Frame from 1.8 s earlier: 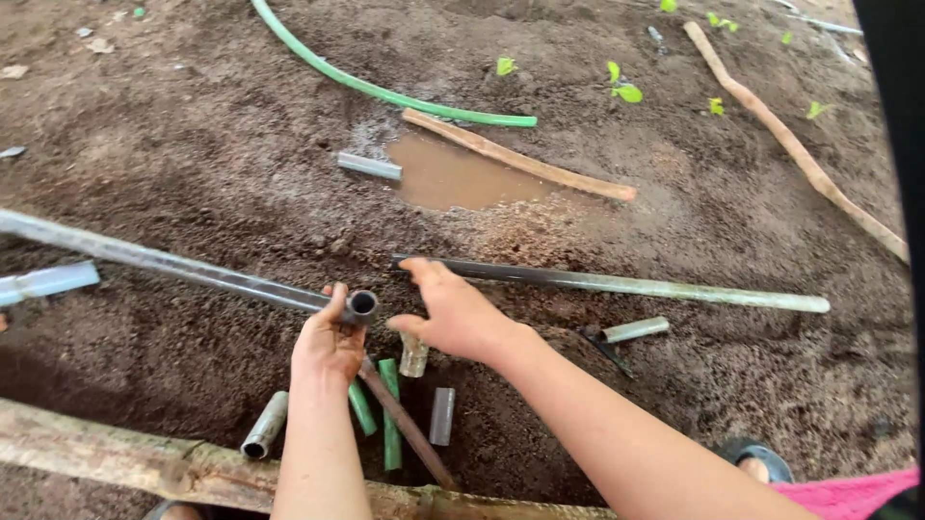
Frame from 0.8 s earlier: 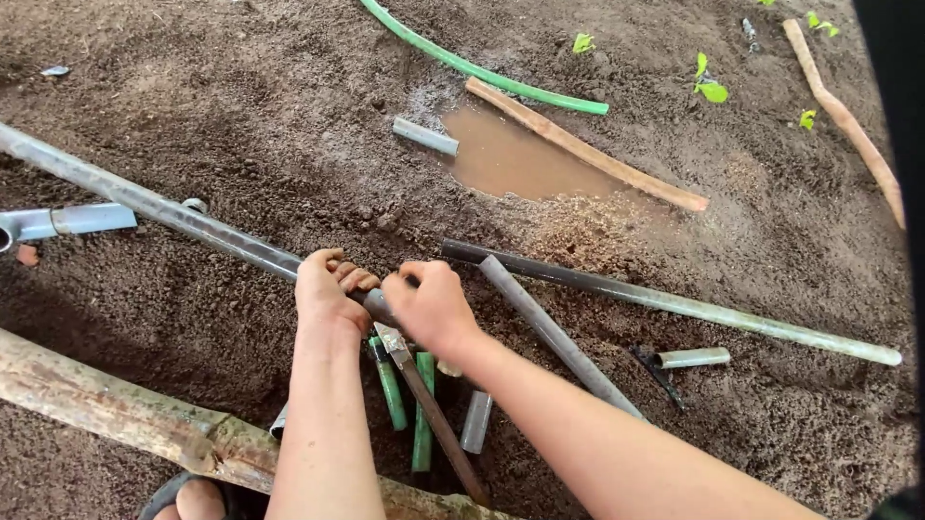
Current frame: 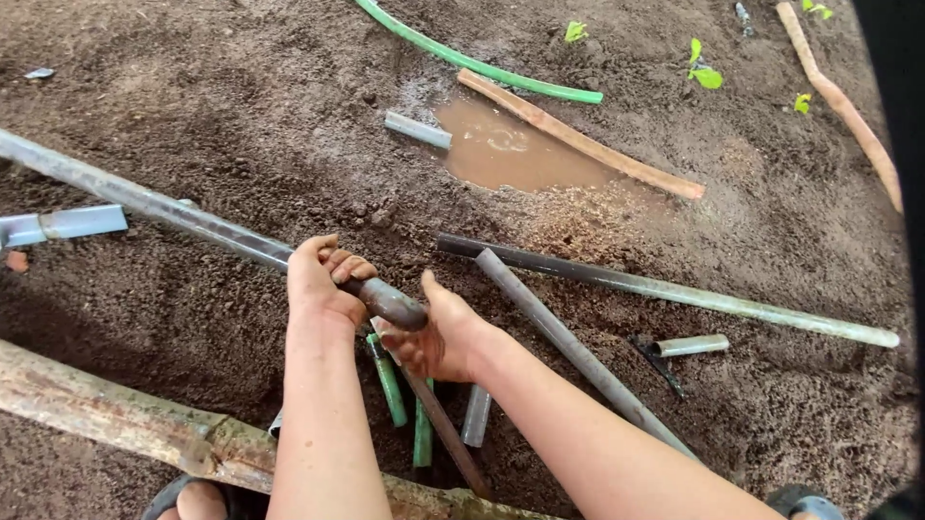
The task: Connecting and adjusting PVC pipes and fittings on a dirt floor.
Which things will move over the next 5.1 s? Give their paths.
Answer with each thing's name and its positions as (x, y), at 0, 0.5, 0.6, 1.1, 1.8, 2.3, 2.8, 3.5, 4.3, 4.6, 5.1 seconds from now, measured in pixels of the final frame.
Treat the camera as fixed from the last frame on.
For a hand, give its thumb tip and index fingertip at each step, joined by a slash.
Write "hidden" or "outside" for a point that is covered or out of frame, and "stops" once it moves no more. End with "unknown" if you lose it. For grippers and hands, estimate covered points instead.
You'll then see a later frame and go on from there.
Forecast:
long gray PVC pipe: (181, 214) (195, 218) (194, 217) (194, 217) (210, 228) (208, 229) (216, 215) (219, 212) (218, 206) (223, 227) (228, 238)
gray PVC elbow fitting: (392, 303) (391, 294) (394, 290) (391, 300) (391, 300) (397, 302) (405, 282) (401, 276) (407, 268) (396, 291) (397, 298)
left hand: (329, 239)/(312, 257) (332, 237)/(315, 255) (335, 235)/(317, 256) (332, 237)/(320, 255) (333, 243)/(322, 263) (339, 244)/(327, 259) (344, 231)/(332, 243) (287, 208)/(317, 230) (302, 213)/(308, 241) (296, 232)/(295, 259) (288, 245)/(293, 275)
right hand: (433, 271)/(383, 323) (374, 308)/(396, 308) (397, 283)/(391, 294) (409, 263)/(386, 303) (380, 306)/(407, 314) (380, 327)/(404, 303) (387, 308)/(410, 275) (399, 304)/(408, 262) (398, 296)/(398, 253) (399, 314)/(391, 275) (416, 320)/(402, 288)

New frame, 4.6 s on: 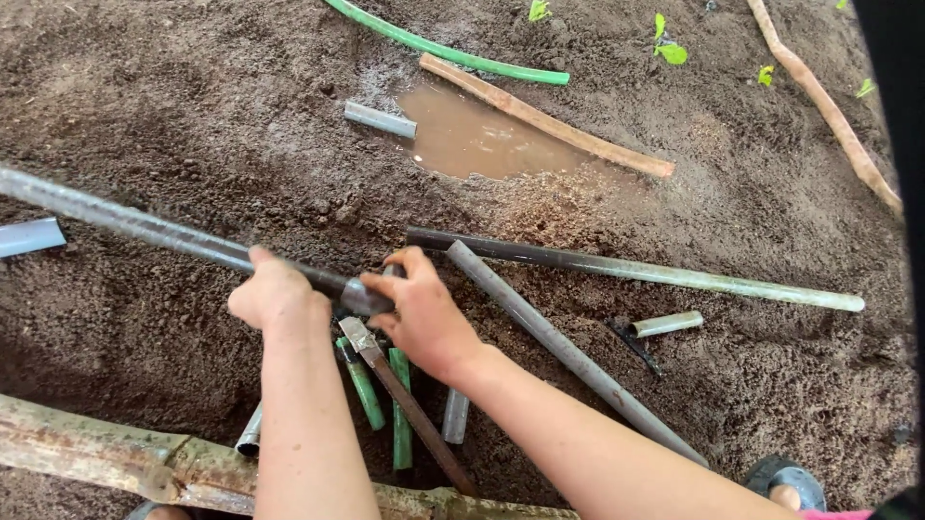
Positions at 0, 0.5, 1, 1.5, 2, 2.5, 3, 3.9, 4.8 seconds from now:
long gray PVC pipe: (173, 237) (182, 248) (190, 237) (159, 224) (179, 290) stops
gray PVC elbow fitting: (370, 295) (372, 302) (381, 283) (375, 271) (388, 288) stops
medium gray PVC pipe: (577, 357) (577, 357) (577, 357) (567, 362) (640, 351) (666, 401) (592, 405) (516, 357) (442, 280)
left hand: (259, 237)/(260, 266) (252, 251)/(260, 283) (315, 249)/(307, 261) (336, 277)/(289, 270) (448, 235)/(441, 240) (547, 342)/(512, 326) (410, 324)/(428, 344) (313, 318)/(315, 322) (276, 304)/(216, 311)
right hand: (375, 318)/(365, 277) (394, 323)/(377, 291) (433, 325)/(412, 289) (509, 332)/(509, 306) (564, 331)/(556, 295) (612, 392)/(595, 357) (595, 401)/(595, 358) (600, 397)/(613, 342) (522, 382)/(541, 389)

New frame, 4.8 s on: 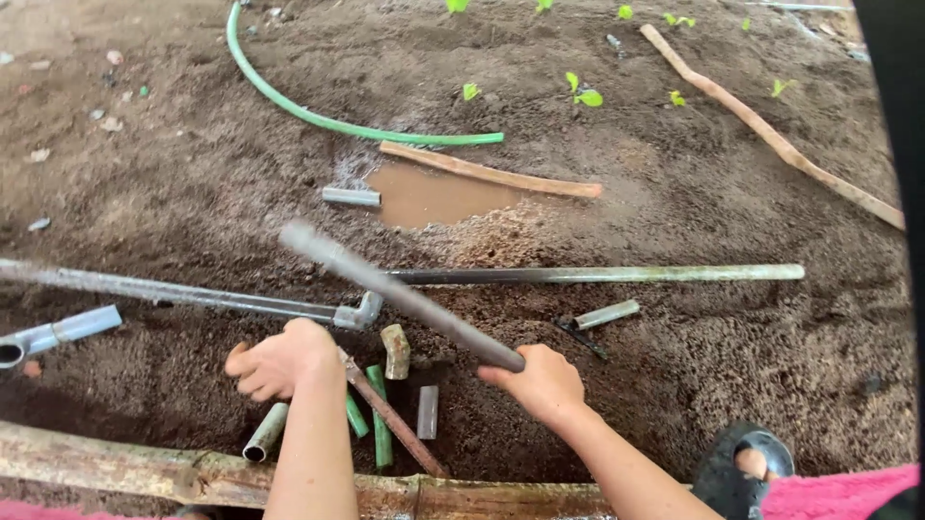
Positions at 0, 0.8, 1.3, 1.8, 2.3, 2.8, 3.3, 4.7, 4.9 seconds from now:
long gray PVC pipe: (168, 292) (168, 292) (168, 292) (168, 292) (199, 287) (199, 288) (178, 302) (162, 295) (160, 298)
gray PVC elbow fitting: (360, 313) (360, 313) (360, 313) (360, 313) (366, 308) (355, 310) (359, 337) (368, 337) (368, 337)
medium gray PVC pipe: (405, 299) (625, 293) (662, 341) stops
short green hose piece: (380, 417) (383, 410) (388, 443) (428, 351) (455, 318) (438, 297) (398, 293) (361, 274) (359, 279)
wooden-handled knife: (386, 412) (386, 412) (398, 399) (430, 386) stops
left hand: (291, 342)/(246, 352) (417, 447)/(364, 424) (392, 439)/(394, 439) (395, 363)/(392, 345) (353, 301)/(347, 319) (338, 297)/(338, 313) (344, 329)/(341, 347) (363, 310)/(367, 328) (363, 307)/(368, 325)
right hand: (485, 376)/(508, 383) (572, 371)/(579, 388) (542, 336)/(581, 325) (453, 325)/(454, 332) (492, 317)/(490, 324) (481, 293)/(481, 303) (423, 273)/(428, 274) (378, 255)/(398, 248) (375, 270)/(392, 268)

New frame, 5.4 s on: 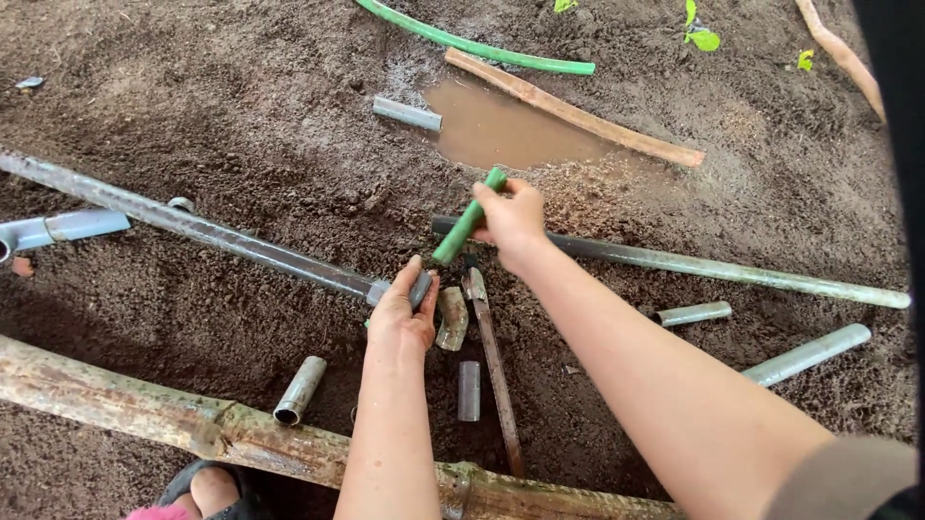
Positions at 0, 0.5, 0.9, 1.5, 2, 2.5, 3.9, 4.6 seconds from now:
long gray PVC pipe: (185, 224) (212, 224) (193, 214) (184, 233) (202, 236) (188, 234) (201, 228) (207, 230)
gray PVC elbow fitting: (408, 292) (399, 277) (381, 277) (361, 301) (361, 296) (361, 299) (370, 279) (367, 282)
short green hose piece: (468, 217) (626, 332) (624, 309) stops
left hand: (411, 261)/(407, 278) (325, 269)/(359, 274) (336, 236)/(335, 257) (302, 237)/(291, 254) (304, 241)/(294, 251) (305, 245)/(294, 253) (279, 220)/(265, 250) (280, 221)/(268, 249)
right hand: (477, 181)/(492, 184) (546, 272)/(535, 239) (415, 300)/(397, 253) (384, 341)/(400, 328) (391, 311)/(394, 306) (375, 334)/(397, 323) (361, 243)/(354, 302) (364, 267)/(362, 285)

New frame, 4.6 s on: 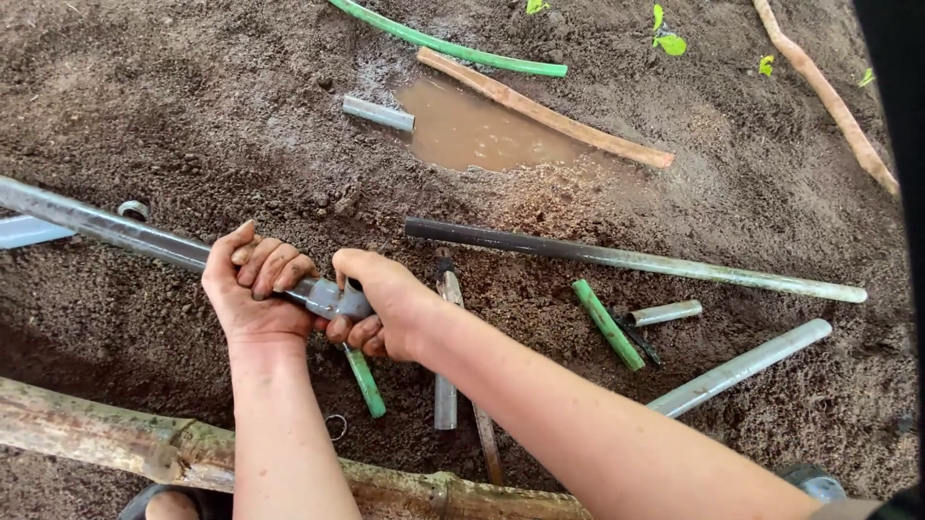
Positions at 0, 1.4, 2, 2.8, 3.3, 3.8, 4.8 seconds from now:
long gray PVC pipe: (156, 243) (161, 242) (156, 240) (167, 242) (199, 253) (221, 256) (176, 247)
gray PVC elbow fitting: (340, 299) (360, 302) (349, 292) (350, 298) (372, 308) (380, 304) (371, 309)
left hand: (242, 231)/(227, 261) (160, 235)/(224, 238) (221, 206)/(206, 251) (234, 222)/(214, 243) (246, 227)/(246, 247) (292, 263)/(288, 270) (287, 229)/(282, 263)
right hand: (337, 283)/(334, 301) (338, 330)/(344, 332) (336, 329)/(345, 329) (336, 312)/(372, 316) (369, 319)/(389, 298) (463, 331)/(451, 333) (354, 323)/(354, 338)

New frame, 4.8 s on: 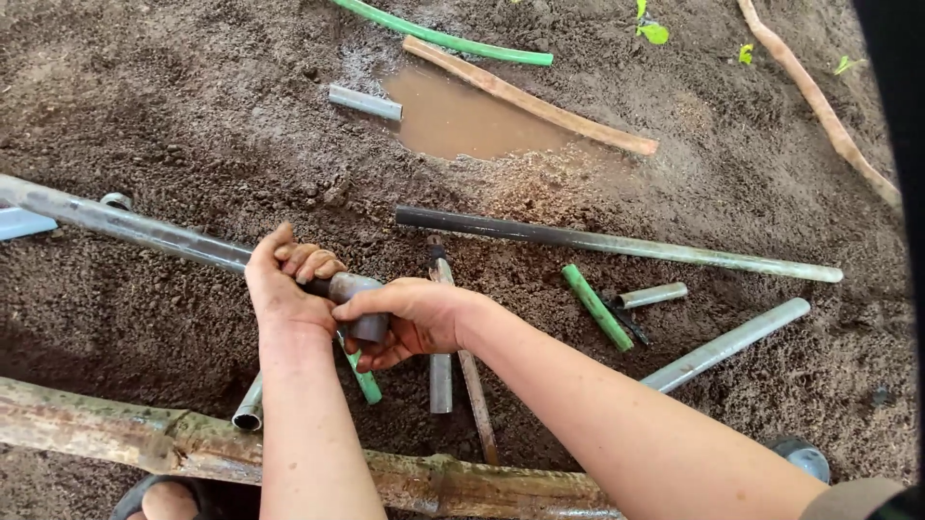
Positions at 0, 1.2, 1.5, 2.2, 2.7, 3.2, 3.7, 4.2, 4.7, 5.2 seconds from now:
long gray PVC pipe: (165, 237) (182, 205) (163, 220) (150, 241) (150, 241) (150, 241) (150, 241) (127, 238) (133, 206) (113, 172)
gray PVC elbow fitting: (363, 300) (382, 263) (374, 278) (360, 304) (360, 304) (360, 304) (345, 299) (335, 297) (353, 255) (356, 228)
PVC valve assembly with blue handle: hidden hidden hidden hidden hidden (65, 208) (474, 269) (485, 390) (447, 387) (413, 389)
left hand: (275, 223)/(270, 257) (225, 236)/(273, 245) (247, 262)/(289, 245) outside outside (1, 196)/(9, 221) (447, 242)/(435, 261) (291, 284)/(297, 301) (324, 245)/(335, 258) (327, 237)/(337, 243)
right hand: (346, 316)/(346, 330) (375, 280)/(388, 261) (376, 296)/(378, 287) (423, 332)/(406, 314) (444, 306)/(417, 296) (450, 296)/(431, 277) (461, 303)/(472, 288) (483, 385)/(481, 397) (455, 407)/(460, 396) (417, 392)/(403, 399)

